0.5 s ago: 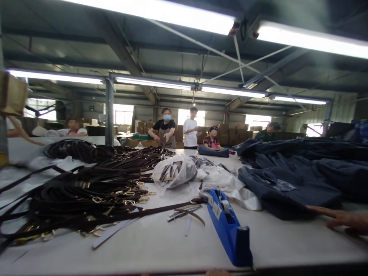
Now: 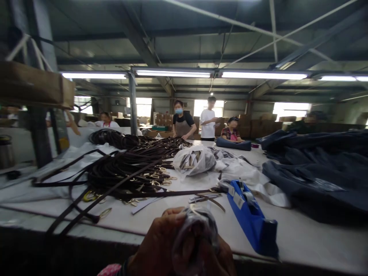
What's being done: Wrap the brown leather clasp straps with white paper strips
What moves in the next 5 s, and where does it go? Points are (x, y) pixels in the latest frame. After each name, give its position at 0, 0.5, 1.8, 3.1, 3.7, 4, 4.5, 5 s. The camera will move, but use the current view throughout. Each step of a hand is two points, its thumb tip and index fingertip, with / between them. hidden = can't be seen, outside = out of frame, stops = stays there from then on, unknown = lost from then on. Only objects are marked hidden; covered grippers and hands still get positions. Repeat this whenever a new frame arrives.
brown strap in white wrapping: (195, 236) (181, 220) (169, 214) (175, 209) (175, 193) (167, 203) (170, 203) (176, 208)
narrow paper tie strip: hidden hidden hidden hidden hidden hidden (198, 196) (200, 233)
left hand: (190, 214)/(197, 232) (172, 195)/(176, 207) (161, 216)/(165, 217) (174, 224)/(173, 227) (170, 200)/(162, 210) (170, 193)/(169, 205) (169, 195)/(172, 198) (175, 201)/(178, 202)

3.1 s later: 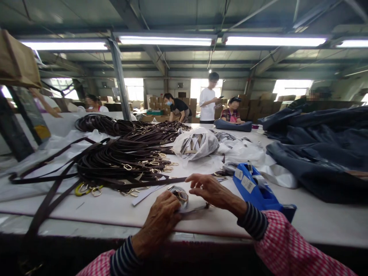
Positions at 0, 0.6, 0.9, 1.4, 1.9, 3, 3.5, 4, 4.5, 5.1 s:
brown strap in white wrapping: (179, 199) (179, 183) (170, 196) (174, 196) (182, 200) (188, 196) (190, 198) (189, 203) (189, 206) (187, 200)
narrow paper tie strip: hidden hidden hidden (203, 182) (211, 225) (196, 227) (196, 205) hidden hidden hidden
left hand: (180, 215)/(178, 219) (174, 192)/(166, 203) (173, 185)/(173, 197) (173, 188)/(176, 190) (180, 194)/(183, 193) (194, 200)/(186, 209) (195, 209)/(192, 215) (192, 213)/(198, 213) (190, 195)/(194, 202) (193, 213)/(194, 210)
right hand: (187, 195)/(183, 188) (222, 183)/(221, 187) (216, 195)/(214, 201) (212, 179)/(211, 183) (206, 215)/(205, 215) (201, 230)/(190, 232) (194, 220)/(193, 221) (196, 208)/(194, 214) (195, 211)/(192, 205) (191, 209)/(190, 209)

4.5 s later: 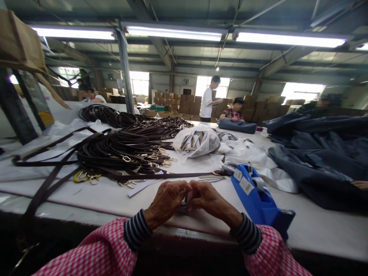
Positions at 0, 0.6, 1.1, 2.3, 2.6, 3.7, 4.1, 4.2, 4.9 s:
brown strap in white wrapping: (185, 201) (183, 195) (181, 194) (185, 196) (189, 195) (197, 192) (206, 197) (205, 193) (216, 201)
narrow paper tie strip: hidden hidden hidden (191, 215) (191, 209) (201, 194) (208, 196) (207, 194) (222, 211)
left hand: (187, 191)/(191, 198) (188, 209)/(190, 206) (191, 209)/(193, 206) (188, 207)/(186, 207) (189, 202)/(185, 203) (201, 196)/(197, 208) (208, 193)/(208, 203) (207, 190)/(207, 200) (231, 217)/(216, 214)
right hand: (191, 207)/(188, 201) (187, 204)/(186, 205) (191, 201)/(190, 205) (196, 219)/(184, 209) (201, 211)/(198, 213) (207, 207)/(200, 204) (215, 200)/(208, 203) (218, 204)/(211, 214) (311, 212)/(307, 220)

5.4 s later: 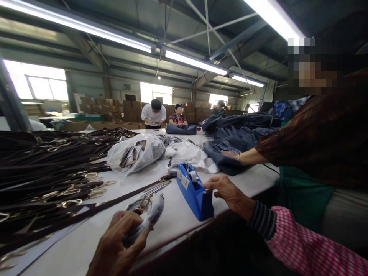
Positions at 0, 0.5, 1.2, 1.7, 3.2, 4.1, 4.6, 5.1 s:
brown strap in white wrapping: (144, 215) (151, 204) (167, 209) (160, 211) (157, 224) (146, 243) (136, 230) (148, 116)
narrow paper tie strip: (148, 224) (155, 209) (173, 219) (165, 218) (157, 227) hidden hidden hidden
piece of clear tape: hidden (215, 205) (178, 219) (167, 218) hidden hidden hidden hidden
left hand: (152, 225)/(145, 232) (161, 210)/(152, 215) (171, 219)/(168, 225) (165, 220)/(163, 226) (155, 217)/(154, 239) (152, 214)/(149, 230) unknown
right hand: (203, 186)/(206, 189) (215, 200)/(217, 209) (178, 216)/(183, 227) (167, 215)/(178, 226) (160, 231)/(167, 237) (157, 234)/(148, 223) (145, 212)/(142, 219) (153, 110)/(151, 107)

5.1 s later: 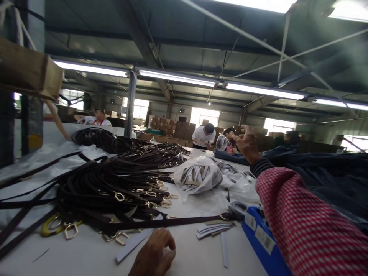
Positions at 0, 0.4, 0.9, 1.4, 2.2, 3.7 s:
brown leather clasp strap: (181, 222) (173, 222) (172, 213) (181, 197) (189, 199) (187, 200)
white wrapping paper sheet: hidden (253, 195) (253, 195) (253, 195) (251, 195) (251, 176)
left hand: (170, 252)/(171, 254) (173, 267)/outside (162, 215)/(163, 218) (170, 192)/(175, 188) (207, 220)/(216, 217) (204, 218)/(213, 216)
right hand: (230, 138)/(226, 134) (193, 221)/(192, 220) (184, 218)/(183, 214) (247, 183)/(249, 182) (252, 199)/(252, 194) (248, 166)/(247, 169)

